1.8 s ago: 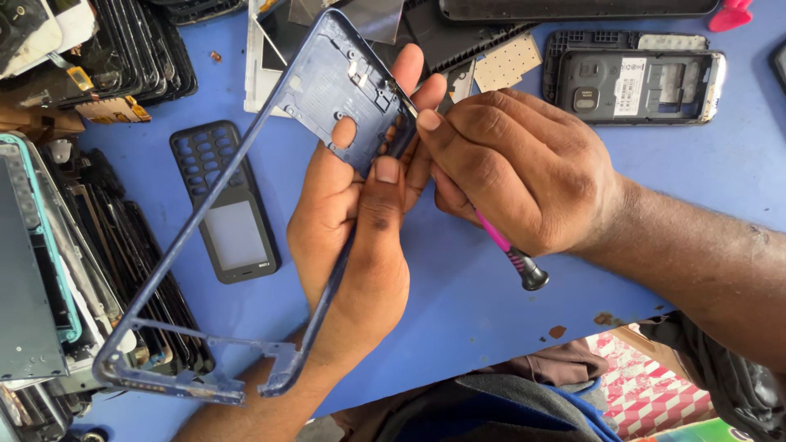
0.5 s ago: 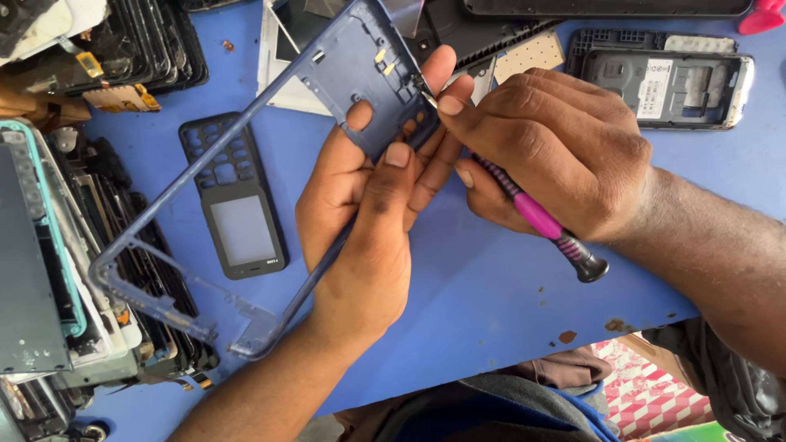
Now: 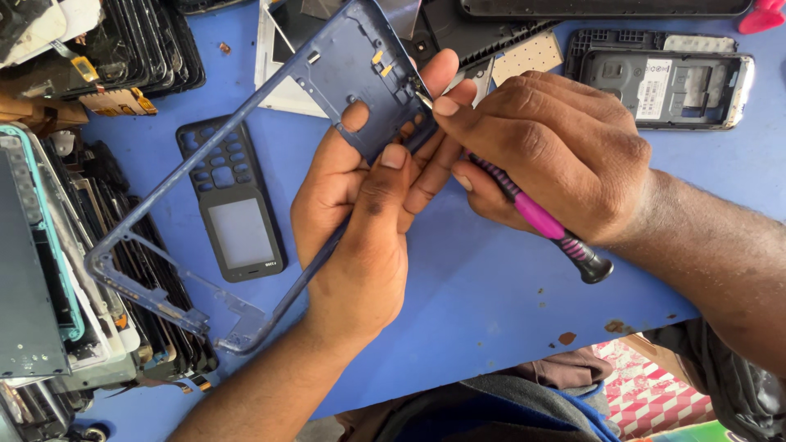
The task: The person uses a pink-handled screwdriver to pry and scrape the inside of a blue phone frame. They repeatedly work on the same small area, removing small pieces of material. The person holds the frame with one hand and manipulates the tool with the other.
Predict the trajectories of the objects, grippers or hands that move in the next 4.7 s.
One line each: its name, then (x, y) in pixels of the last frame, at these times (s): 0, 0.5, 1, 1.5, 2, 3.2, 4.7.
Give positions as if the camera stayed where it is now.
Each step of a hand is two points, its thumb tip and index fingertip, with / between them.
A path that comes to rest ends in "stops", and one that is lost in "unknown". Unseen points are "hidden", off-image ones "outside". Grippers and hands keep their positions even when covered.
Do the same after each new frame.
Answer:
blue phone frame: (348, 83) (344, 86) (350, 84) (354, 89) (351, 94) (379, 90) (441, 124)
pink-handled screwdriver: (522, 201) (518, 207) (535, 206) (538, 203) (534, 204) (572, 248) (553, 170)
left hand: (386, 144)/(418, 94) (389, 153)/(416, 95) (395, 151)/(427, 95) (398, 154)/(420, 96) (400, 160)/(410, 95) (403, 155)/(411, 115) (452, 168)/(445, 138)
right hand: (445, 152)/(454, 110) (447, 138)/(447, 104) (453, 151)/(464, 108) (448, 147)/(458, 109) (447, 148)/(458, 108) (475, 195)/(481, 134) (481, 169)/(484, 146)

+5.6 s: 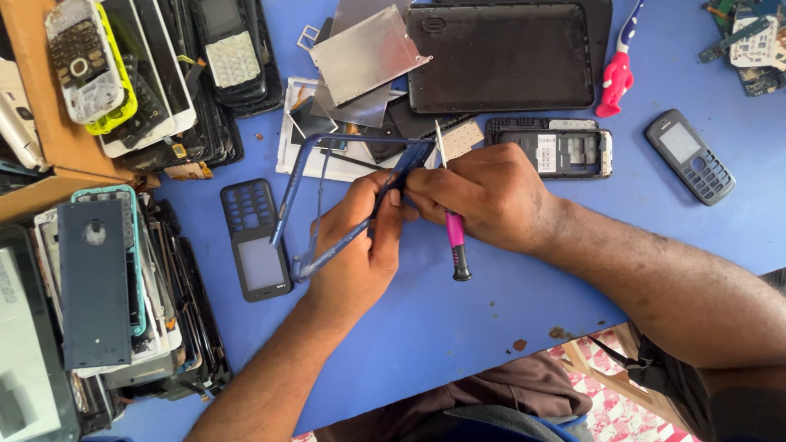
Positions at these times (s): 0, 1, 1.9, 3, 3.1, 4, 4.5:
blue phone frame: (399, 169) (363, 144) (374, 147) (371, 144) (373, 147) (363, 172) (392, 155)
pink-handled screwdriver: (452, 215) (472, 201) (476, 185) (460, 202) (463, 197) (487, 142) (485, 113)
left hand: (397, 193)/(402, 181) (365, 173)/(377, 163) (379, 181)/(381, 159) (375, 173)/(365, 153) (376, 173)/(367, 151) (384, 174)/(384, 158) (385, 174)/(390, 171)
right hand: (420, 201)/(417, 184) (423, 177)/(427, 168) (423, 161)/(426, 142) (417, 189)/(416, 168) (418, 194)/(419, 167) (429, 152)/(431, 142) (423, 141)/(482, 53)

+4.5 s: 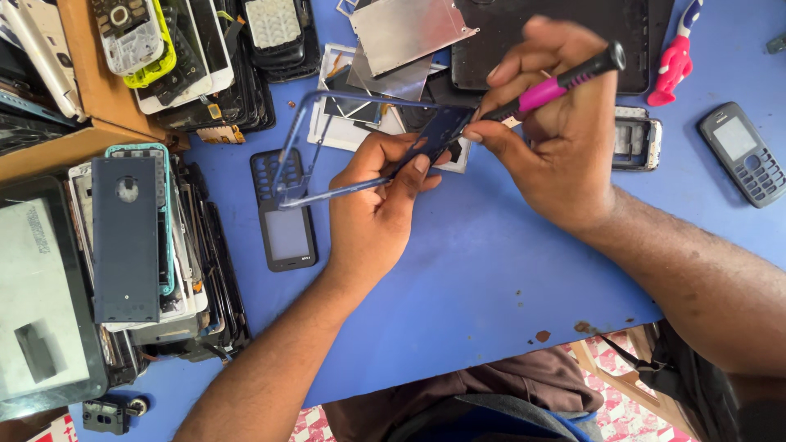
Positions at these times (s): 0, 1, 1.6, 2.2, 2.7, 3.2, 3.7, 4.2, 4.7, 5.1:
pink-handled screwdriver: (534, 97) (523, 108) (519, 102) (519, 107) (515, 109) (510, 116) (515, 105) (492, 125) (522, 106) (511, 113)
left hand: (422, 157)/(425, 154) (429, 157)/(438, 129) stops
right hand: (463, 125)/(539, 32) (465, 138)/(561, 47) (463, 137)/(552, 53) (466, 140)/(548, 60) (457, 139)/(548, 59) (456, 144)/(536, 59) (461, 132)/(541, 63) (450, 154)/(513, 92) (462, 133)/(540, 67) (468, 138)/(536, 88)

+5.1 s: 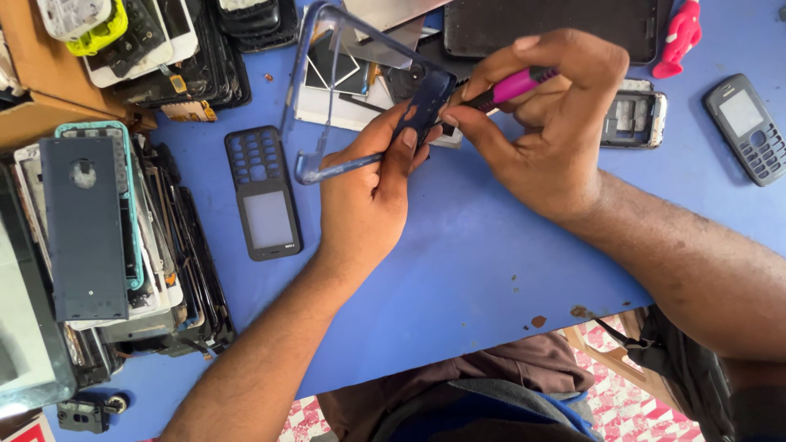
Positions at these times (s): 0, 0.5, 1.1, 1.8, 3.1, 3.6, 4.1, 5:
blue phone frame: (424, 104) (425, 102) (422, 101) (421, 98) (419, 97) (418, 97) (411, 95) (421, 98)
pink-handled screwdriver: (508, 88) (522, 75) (508, 83) (499, 98) (499, 94) (500, 100) (510, 91) (518, 84)
right hand: (461, 117)/(538, 59) (459, 102)/(543, 33) (452, 102)/(535, 51) (450, 119)/(513, 64) (444, 112)/(517, 62) (443, 124)/(504, 71) (455, 105)/(561, 19) (461, 101)/(558, 29)

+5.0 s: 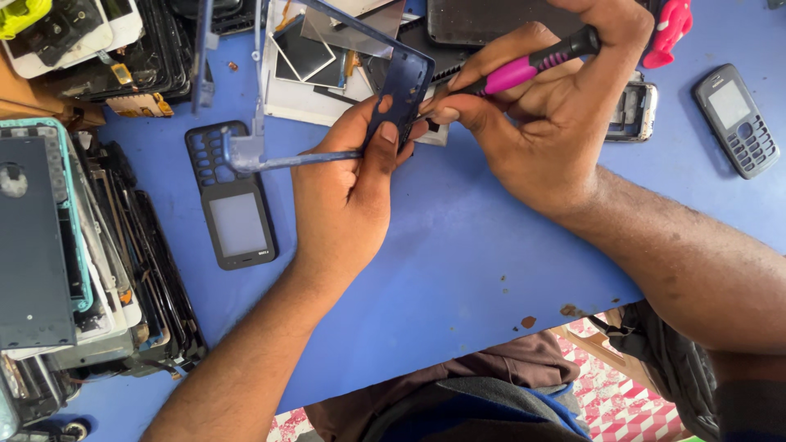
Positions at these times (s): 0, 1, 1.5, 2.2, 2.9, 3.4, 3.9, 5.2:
blue phone frame: (400, 91) hidden hidden (405, 111) (393, 107) (389, 101) (401, 105) (346, 87)
pink-handled screwdriver: (507, 76) (471, 78) (453, 78) (514, 69) (504, 77) (494, 70) (505, 71) (489, 124)
right hand: (444, 94)/(553, 15) (401, 142)/(429, 69) (425, 130)/(467, 26) (470, 80)/outside (464, 87)/(564, 10) (462, 85)/(532, 26) (466, 88)/(550, 17) (429, 141)/(466, 111)

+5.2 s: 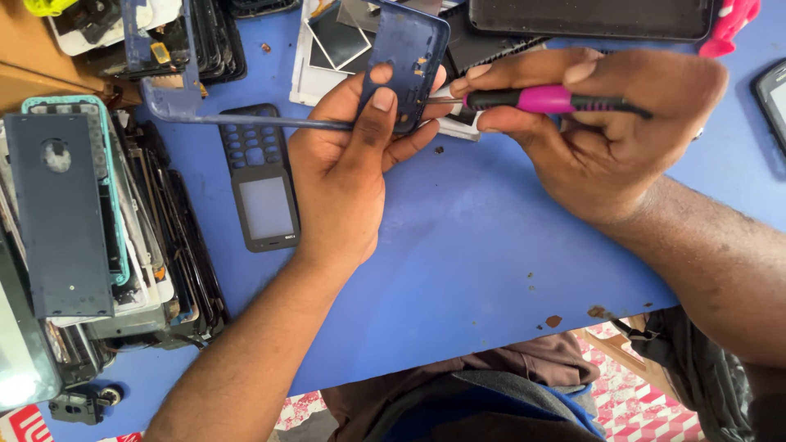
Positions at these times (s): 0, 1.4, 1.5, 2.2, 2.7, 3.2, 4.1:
blue phone frame: (398, 59) (432, 66) (433, 65) (418, 58) (417, 53) (423, 59) (422, 64)
pink-handled screwdriver: (540, 99) (568, 85) (570, 88) (565, 69) (583, 73) (577, 79) (564, 80)
left hand: (382, 92)/(409, 68) (417, 104)/(431, 71) (420, 103)/(432, 72) (402, 95)/(424, 63) (406, 87)/(430, 65) (412, 95)/(435, 69) (409, 97)/(431, 70)
right hand: (477, 115)/(520, 84) (516, 72)/(620, 38) (518, 70)/(622, 37) (518, 71)/(625, 28) (519, 76)/(637, 35) (515, 88)/(636, 36) (508, 86)/(620, 38)

